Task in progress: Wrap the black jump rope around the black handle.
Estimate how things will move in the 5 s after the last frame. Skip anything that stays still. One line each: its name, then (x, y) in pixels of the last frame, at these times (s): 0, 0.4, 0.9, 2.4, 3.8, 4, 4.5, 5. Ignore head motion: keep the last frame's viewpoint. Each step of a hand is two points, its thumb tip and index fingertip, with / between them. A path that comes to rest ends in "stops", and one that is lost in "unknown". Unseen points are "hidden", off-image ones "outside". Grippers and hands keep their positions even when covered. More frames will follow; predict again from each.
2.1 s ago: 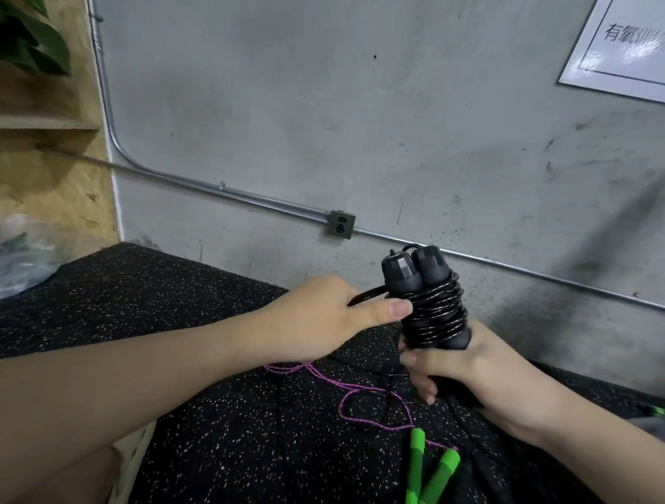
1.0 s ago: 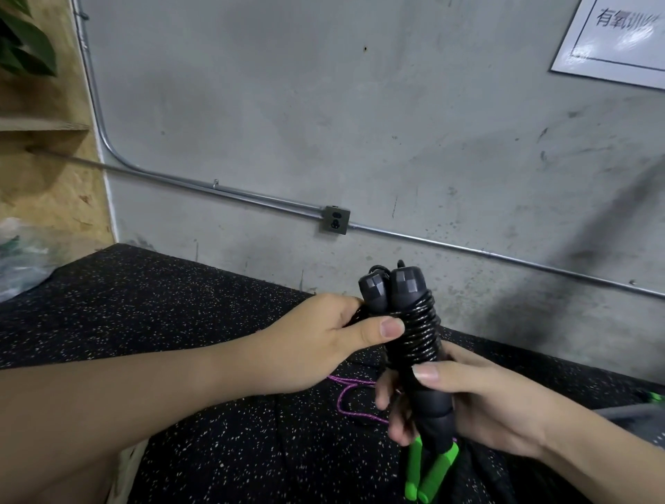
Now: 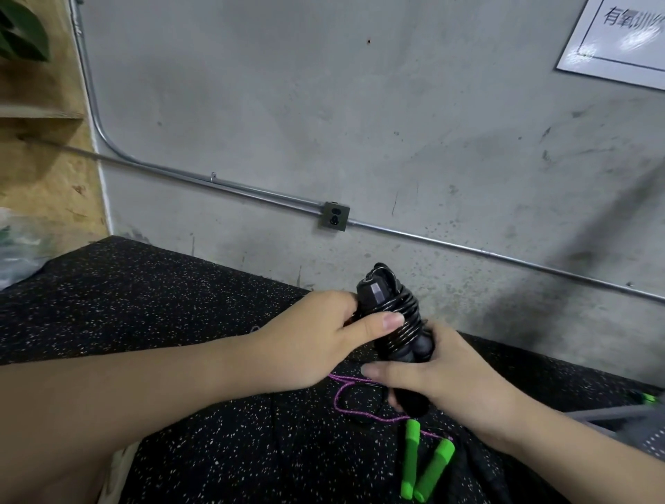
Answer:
black jump rope with black handles: (399, 330) (409, 332) (401, 313) (434, 354) (440, 364) (435, 365) (428, 366) (419, 372)
left hand: (406, 317)/(375, 338) (394, 329)/(358, 349) (411, 321)/(370, 344) (415, 353)/(397, 322) (409, 317)/(414, 288) (401, 315)/(405, 286) (384, 320)/(393, 300) (384, 318)/(383, 314)
right hand: (367, 371)/(382, 354) (379, 385)/(403, 381) (379, 345)/(383, 333) (414, 305)/(393, 334) (419, 297)/(386, 327) (414, 307)/(387, 343) (400, 310)/(384, 345) (394, 318)/(378, 344)

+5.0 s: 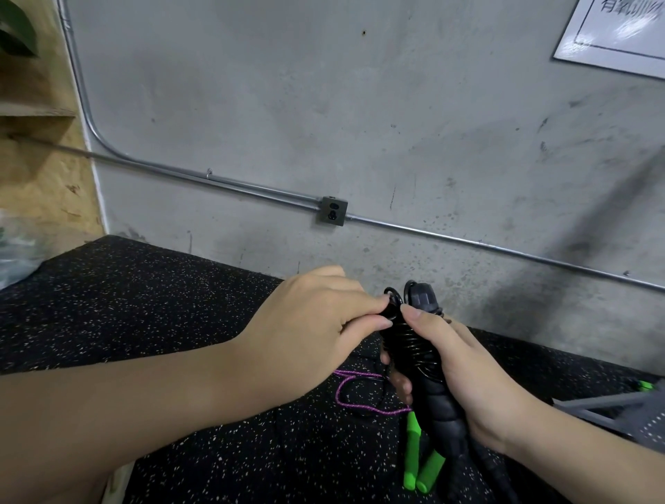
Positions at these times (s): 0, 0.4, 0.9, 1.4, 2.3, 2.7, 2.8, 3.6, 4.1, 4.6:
black jump rope with black handles: (423, 364) (422, 370) (424, 376) (425, 374) (414, 377) (421, 381) (423, 380) (416, 394) (394, 478) outside
left hand: (387, 311)/(385, 307) (387, 318)/(380, 319) (394, 322)/(404, 299) (392, 321)/(399, 309) (383, 316)/(369, 347) (380, 296)/(378, 305) (377, 302)/(380, 315) (401, 294)/(394, 312) (378, 425)/(371, 415) outside
right hand: (396, 311)/(381, 337) (393, 323)/(385, 342) (394, 331)/(387, 348) (396, 327)/(382, 357) (372, 330)/(356, 365) (329, 365)/(333, 383) (353, 330)/(328, 337) (395, 363)/(382, 354) (377, 439)/(376, 443) outside

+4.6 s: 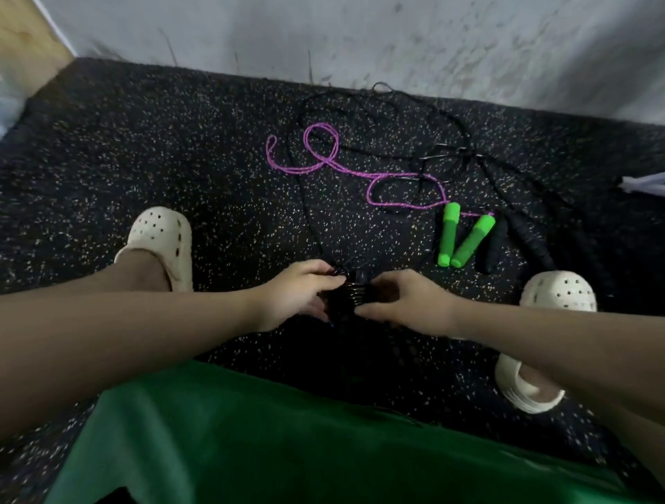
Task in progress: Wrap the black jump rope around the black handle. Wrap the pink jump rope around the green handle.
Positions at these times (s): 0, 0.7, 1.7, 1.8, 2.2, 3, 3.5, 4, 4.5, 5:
pink jump rope with green handles: (458, 235) (458, 235) (468, 230) (465, 233) (456, 229) (435, 120) (463, 83) (448, 75) (500, 21) outside
left hand: (343, 281)/(344, 286) (324, 274)/(331, 270) (451, 246)/(442, 240) (446, 251)/(442, 244) (430, 253)/(427, 243) (406, 119)/(397, 116) (437, 63)/(422, 46) (444, 35)/(425, 93) outside/(342, 13) outside/(379, 59)
right hand: (356, 308)/(364, 300) (353, 276)/(356, 271) (462, 246)/(477, 250) (457, 249)/(476, 249) (441, 233)/(428, 236) (414, 148)/(389, 164) (465, 129)/(391, 155) (453, 124)/(370, 152) (480, 135)/(447, 117) (467, 69)/(419, 70)

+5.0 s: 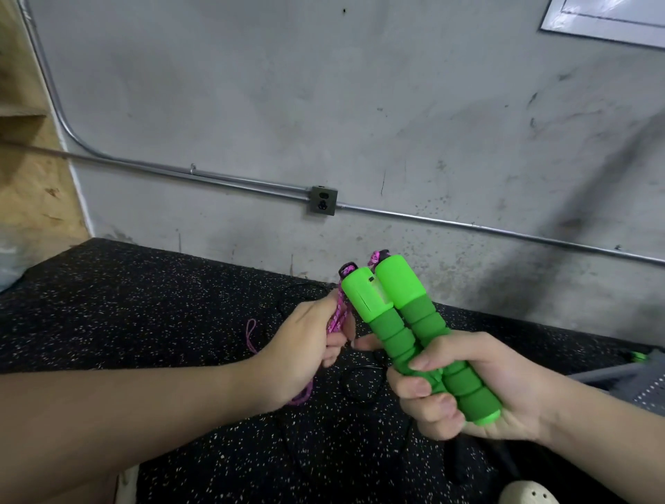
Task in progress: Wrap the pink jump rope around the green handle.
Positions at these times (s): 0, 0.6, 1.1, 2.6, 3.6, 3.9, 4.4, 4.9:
pink jump rope with green handles: (414, 338) (411, 336) (442, 356) (423, 322) (391, 298) (398, 300) (404, 293) (397, 300)
left hand: (339, 288)/(353, 334) (388, 399)/(376, 425) (375, 382)/(341, 398) (375, 340)/(378, 363) (387, 309)/(397, 320) (388, 305)/(400, 316) (391, 305)/(391, 309) (406, 308)/(404, 313)
right hand: (407, 372)/(379, 360) (395, 375)/(379, 351) (445, 401)/(446, 392) (403, 364)/(411, 356) (371, 355)/(379, 336) (409, 336)/(382, 337) (387, 346)/(406, 347) (378, 365)/(368, 342)

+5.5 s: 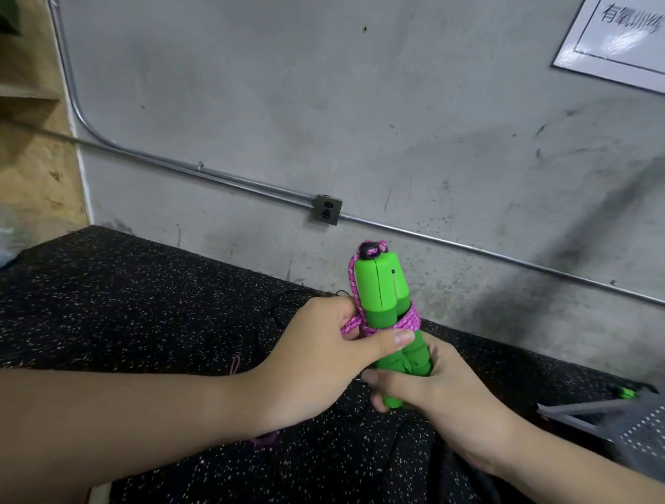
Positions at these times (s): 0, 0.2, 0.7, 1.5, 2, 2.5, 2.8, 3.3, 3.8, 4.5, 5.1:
pink jump rope with green handles: (391, 322) (398, 324) (403, 310) (403, 329) (399, 325) (417, 321) (411, 313) (403, 319) (413, 320) (413, 325) (394, 327)
left hand: (401, 333)/(402, 322) (399, 333)/(406, 328) (402, 318)/(399, 321) (431, 348)/(398, 350) (419, 335)/(412, 339) (398, 333)/(409, 333) (409, 325)/(420, 328) (410, 319)/(403, 333) (422, 332)/(401, 349) (421, 330)/(412, 349) (400, 334)/(397, 331)
right hand: (366, 385)/(368, 362) (396, 368)/(368, 367) (384, 358)/(389, 360) (356, 405)/(366, 372) (384, 376)/(376, 358) (413, 357)/(389, 357) (391, 363)/(400, 367) (410, 367)/(362, 366) (381, 386)/(382, 364) (400, 376)/(389, 368) (380, 374)/(363, 368)

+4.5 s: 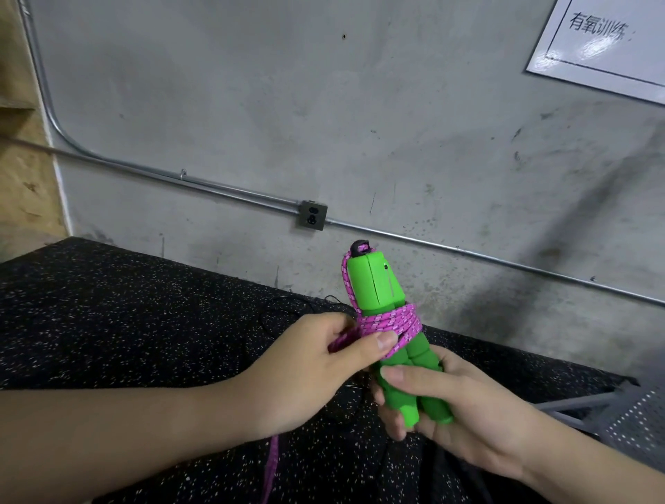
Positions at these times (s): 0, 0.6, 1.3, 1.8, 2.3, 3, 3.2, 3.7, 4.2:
pink jump rope with green handles: (391, 330) (373, 333) (389, 339) (379, 338) (379, 328) (386, 328) (379, 325) (370, 324) (374, 317)
left hand: (398, 336)/(392, 354) (378, 340)/(377, 337) (394, 347)/(365, 374) (394, 340)/(379, 358) (385, 334)/(380, 345) (382, 337)/(354, 361) (407, 347)/(375, 363) (388, 330)/(378, 348) (398, 327)/(381, 336)
right hand: (378, 384)/(369, 376) (359, 383)/(343, 376) (352, 399)/(351, 386) (352, 402)/(343, 380) (358, 382)/(360, 369) (369, 387)/(380, 388) (367, 383)/(376, 394) (349, 410)/(345, 393) (344, 394)/(360, 370)

